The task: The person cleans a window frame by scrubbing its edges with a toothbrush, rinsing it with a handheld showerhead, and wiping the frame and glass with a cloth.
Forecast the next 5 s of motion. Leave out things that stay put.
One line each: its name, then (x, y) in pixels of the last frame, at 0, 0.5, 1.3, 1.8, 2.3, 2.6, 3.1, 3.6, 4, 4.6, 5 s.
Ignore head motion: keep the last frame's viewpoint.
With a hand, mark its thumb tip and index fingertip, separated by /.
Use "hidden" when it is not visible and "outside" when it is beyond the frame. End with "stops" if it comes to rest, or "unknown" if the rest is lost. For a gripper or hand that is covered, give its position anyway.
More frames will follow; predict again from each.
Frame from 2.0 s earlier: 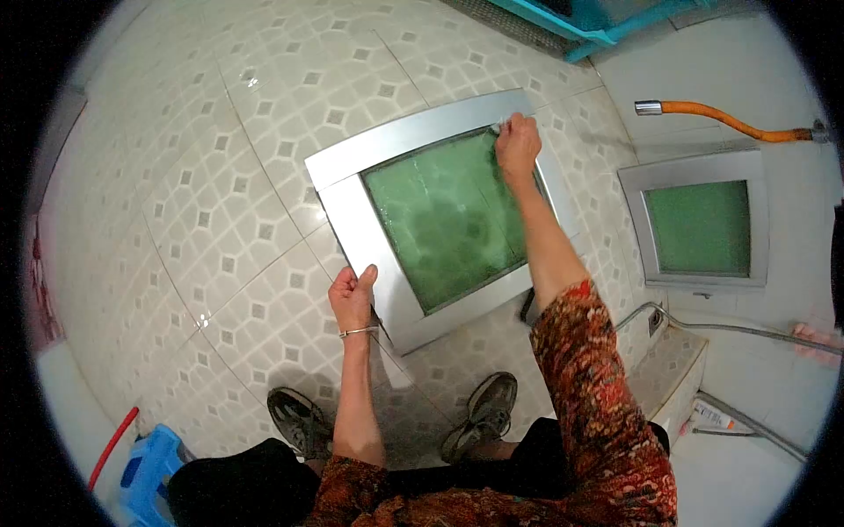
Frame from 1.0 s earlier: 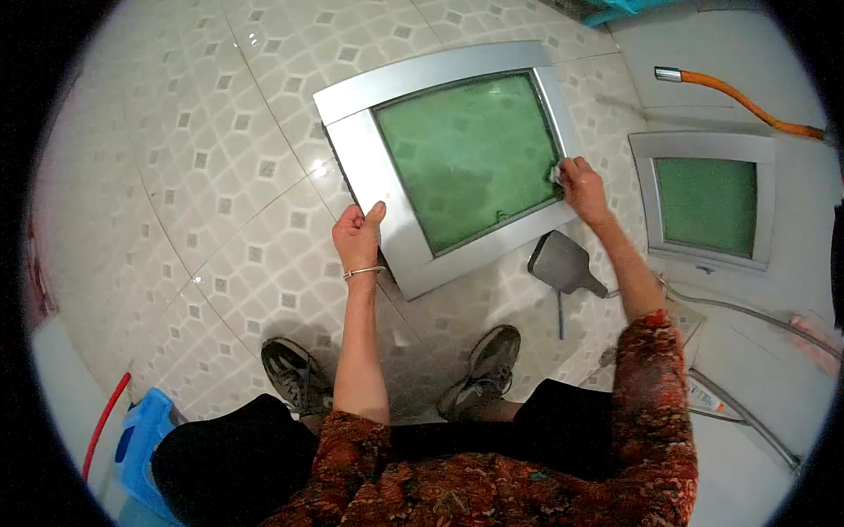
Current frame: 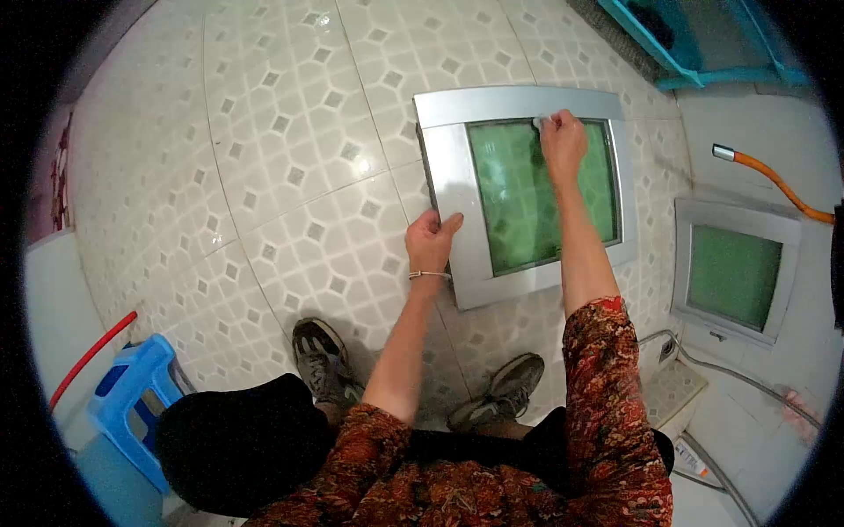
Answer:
small gray cloth: (538, 124) (476, 212) (418, 122) (425, 119) (423, 80) (425, 104) (540, 97) (439, 141) (486, 278) (438, 137) (537, 266)
left hand: (460, 216)/(450, 228) (450, 222)/(449, 226) (447, 219)/(444, 226) (448, 217)/(444, 224) (448, 218)/(441, 227) (447, 218)/(442, 229) (446, 216)/(444, 225) (440, 208)/(443, 222) (428, 205)/(442, 227) (394, 207)/(444, 226) (457, 228)/(449, 235)
right hand: (530, 123)/(534, 123) (480, 205)/(475, 201) (418, 121)/(417, 119) (437, 113)/(435, 110) (426, 72)/(432, 72) (439, 95)/(441, 86) (540, 95)/(542, 100) (462, 154)/(447, 141) (505, 288)/(489, 284) (443, 168)/(443, 166) (554, 287)/(547, 276)

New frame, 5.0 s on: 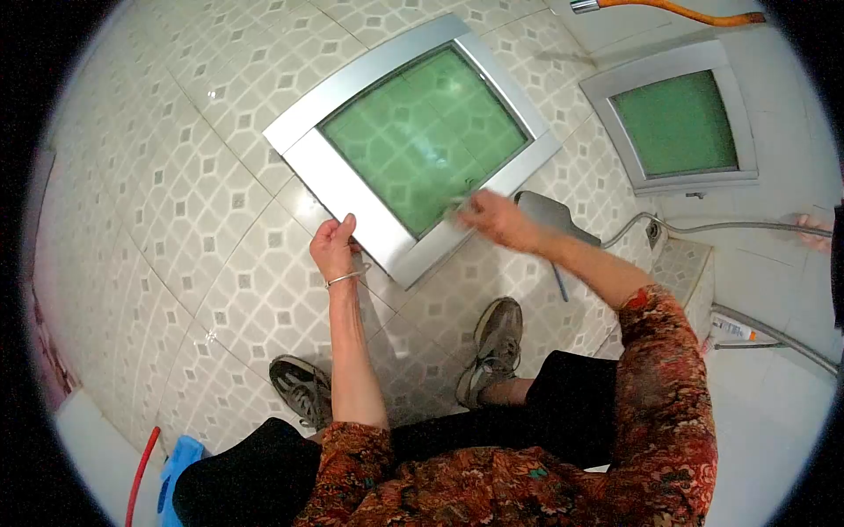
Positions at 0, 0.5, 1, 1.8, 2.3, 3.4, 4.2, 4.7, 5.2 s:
silver-framed green glass window: (422, 138) (406, 147) (402, 149) (397, 149) (396, 151) (397, 146) (396, 154) stops
small gray cloth: (456, 211) (463, 204) (533, 150) (478, 126) (422, 58) (552, 98) stops
dark gray handheld showerhead: (547, 216) (547, 216) (547, 216) (547, 216) (547, 216) (553, 225) (507, 81) (494, 134) (527, 137)
left hand: (348, 215)/(344, 225) (316, 215)/(320, 226) (312, 216)/(313, 221) (313, 218)/(313, 220) (313, 215)/(313, 218) (309, 216)/(307, 222) (365, 211)/(335, 194) (414, 201)/(398, 171) (458, 236)/(449, 198)
right hand: (476, 223)/(461, 216) (485, 206)/(483, 202) (552, 155)/(552, 150) (494, 130)/(493, 124) (438, 67)/(437, 61) (571, 251)/(581, 236) (514, 158)/(529, 153) (524, 199)/(540, 186) (553, 203)/(562, 194)

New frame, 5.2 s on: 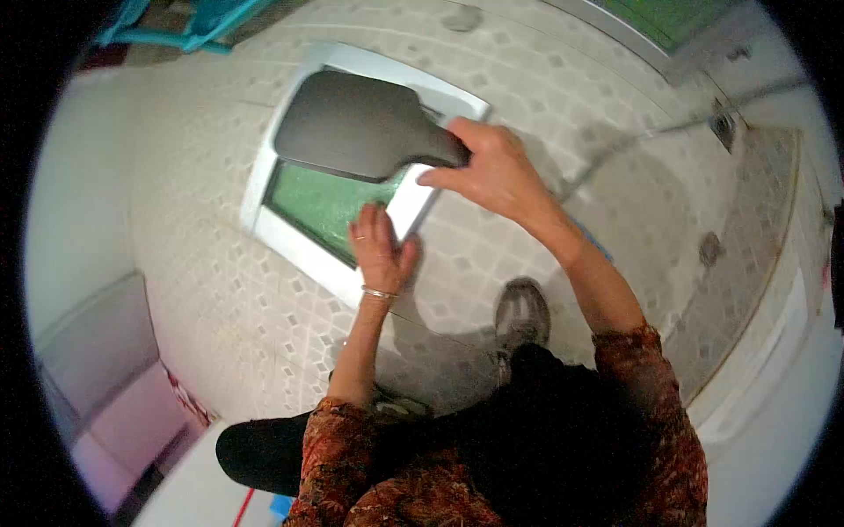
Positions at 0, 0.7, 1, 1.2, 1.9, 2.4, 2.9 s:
silver-framed green glass window: (350, 178) (350, 178) (351, 170) (351, 169) (354, 163) (329, 149) (252, 103)
dark gray handheld showerhead: (356, 126) (176, 119) (220, 72) (234, 66) (329, 24) (396, 45) (402, 13)
left hand: (414, 237)/(383, 206) (276, 199)/(248, 186) (287, 156)/(265, 143) (287, 157)/(265, 145) (289, 162)/(267, 153) (252, 145)/(227, 139) (182, 119)/(154, 93)
right hand: (425, 179)/(454, 152) (288, 130)/(311, 100) (333, 98)/(360, 79) (339, 101)/(363, 81) (423, 79)/(451, 76) (450, 102)/(470, 102) (432, 68)/(440, 68)

